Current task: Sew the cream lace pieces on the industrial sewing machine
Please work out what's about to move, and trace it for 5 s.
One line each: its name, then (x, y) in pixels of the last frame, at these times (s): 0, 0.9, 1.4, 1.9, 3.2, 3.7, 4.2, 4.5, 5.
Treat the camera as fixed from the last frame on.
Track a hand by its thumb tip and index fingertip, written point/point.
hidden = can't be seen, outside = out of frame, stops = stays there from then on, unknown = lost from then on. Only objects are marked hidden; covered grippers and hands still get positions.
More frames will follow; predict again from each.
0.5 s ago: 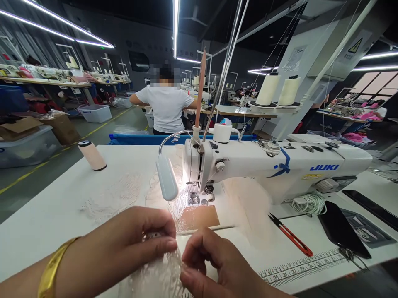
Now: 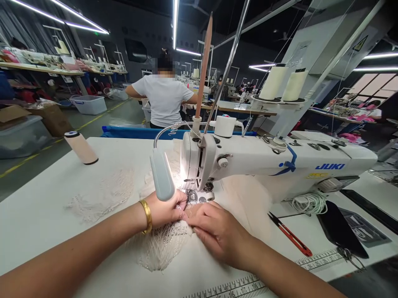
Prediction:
cream lace piece: (163, 240) (164, 238) (169, 241) (178, 227) (180, 221) (182, 216) (183, 209) (184, 206) (183, 203)
left hand: (196, 219)/(186, 212) (188, 205)/(188, 201) (187, 206)/(182, 220) (192, 213)/(193, 212) (191, 210)/(195, 204) (186, 210)/(189, 221) (185, 214)/(191, 225) stops
right hand: (208, 228)/(198, 232) (211, 234)/(194, 236) (210, 235)/(193, 237) (208, 229)/(193, 232) (208, 227)/(194, 227) (206, 227)/(193, 224) (205, 227)/(197, 229) (208, 221)/(198, 219) (209, 221)/(194, 219)

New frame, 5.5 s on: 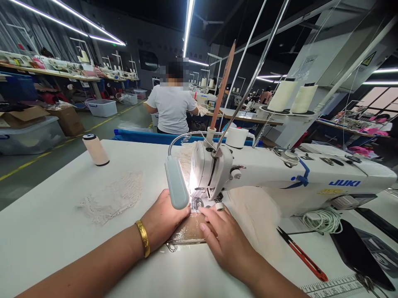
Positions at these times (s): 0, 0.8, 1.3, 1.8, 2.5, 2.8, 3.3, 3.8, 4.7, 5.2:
cream lace piece: (188, 204) (180, 200) (171, 198) (171, 198) hidden hidden hidden hidden hidden hidden
cream lace piece: (113, 199) (113, 199) (113, 199) (102, 213) (176, 271) (172, 268) (188, 267) (189, 260) (192, 260) (192, 266)
left hand: (193, 210)/(198, 218) (189, 198)/(189, 195) (110, 191)/(107, 189) (133, 191)/(136, 191) (172, 256)/(174, 253) (176, 238)/(175, 250) (208, 228)/(192, 249) (207, 229)/(201, 240) (206, 231)/(199, 246) unknown

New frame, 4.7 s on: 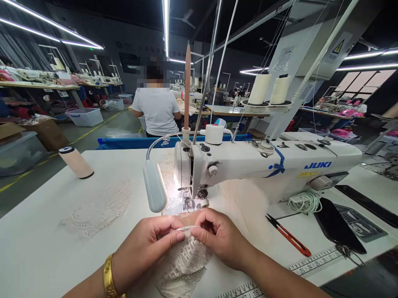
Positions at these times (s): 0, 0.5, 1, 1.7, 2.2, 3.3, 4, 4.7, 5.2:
cream lace piece: (183, 263) (181, 270) (170, 251) (173, 247) (171, 248) (177, 235) (178, 231) (177, 230) (181, 226)
right hand: (198, 231)/(210, 236) (198, 244)/(211, 249) (202, 241)/(211, 252) (212, 240)/(198, 246) (210, 240)/(190, 242) (208, 235)/(198, 240) (206, 236)/(196, 237) stops

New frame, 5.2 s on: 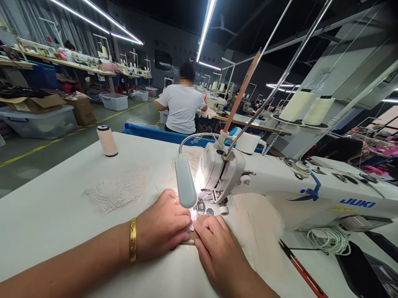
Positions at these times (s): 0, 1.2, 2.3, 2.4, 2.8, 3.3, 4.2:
cream lace piece: (192, 222) (193, 219) (192, 213) (192, 211) stops
left hand: (197, 226)/(194, 230) (199, 221)/(191, 237) (196, 216)/(198, 227) (195, 214)/(196, 226) (197, 209)/(196, 216) (198, 205)/(197, 215) (201, 215)/(197, 227)
right hand: (211, 239)/(201, 236) (210, 242)/(200, 242) (210, 236)/(200, 229) (210, 235)/(200, 228) (210, 235)/(203, 234) (209, 234)/(200, 222) (212, 230)/(204, 232)

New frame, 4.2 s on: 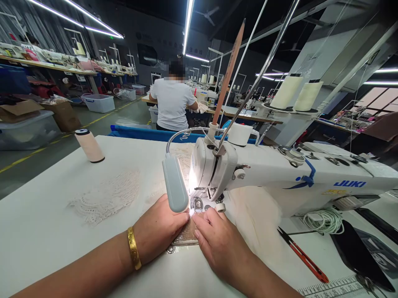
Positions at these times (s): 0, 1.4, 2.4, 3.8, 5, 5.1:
cream lace piece: (190, 210) (190, 209) (181, 201) (162, 207) hidden hidden
cream lace piece: (106, 198) (106, 198) (106, 198) hidden (185, 264) (185, 264)
left hand: (198, 215)/(195, 228) (192, 211)/(192, 223) (190, 207)/(185, 212) unknown
right hand: (211, 229)/(203, 232) (218, 223)/(208, 220) (217, 222)/(212, 212) (214, 228)/(206, 224) (207, 232)/(208, 231) (207, 231)/(211, 232)

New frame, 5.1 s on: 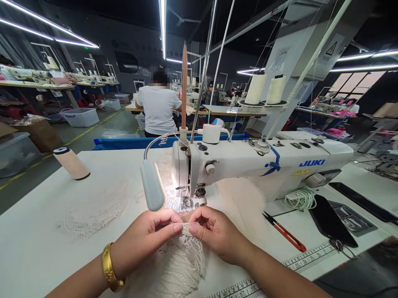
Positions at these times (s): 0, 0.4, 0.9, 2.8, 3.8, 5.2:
cream lace piece: (177, 263) (181, 262) (182, 262) (162, 245) (162, 245) (177, 232)
left hand: (193, 224)/(188, 238) (196, 226)/(190, 239) (195, 223)/(188, 241) (184, 203)/(176, 211) (184, 199)/(181, 199) (187, 221)/(190, 214)
right hand: (195, 229)/(200, 230) (195, 233)/(199, 222) (198, 229)/(201, 220) (211, 239)/(193, 244) (209, 239)/(190, 243) (204, 234)/(191, 234)

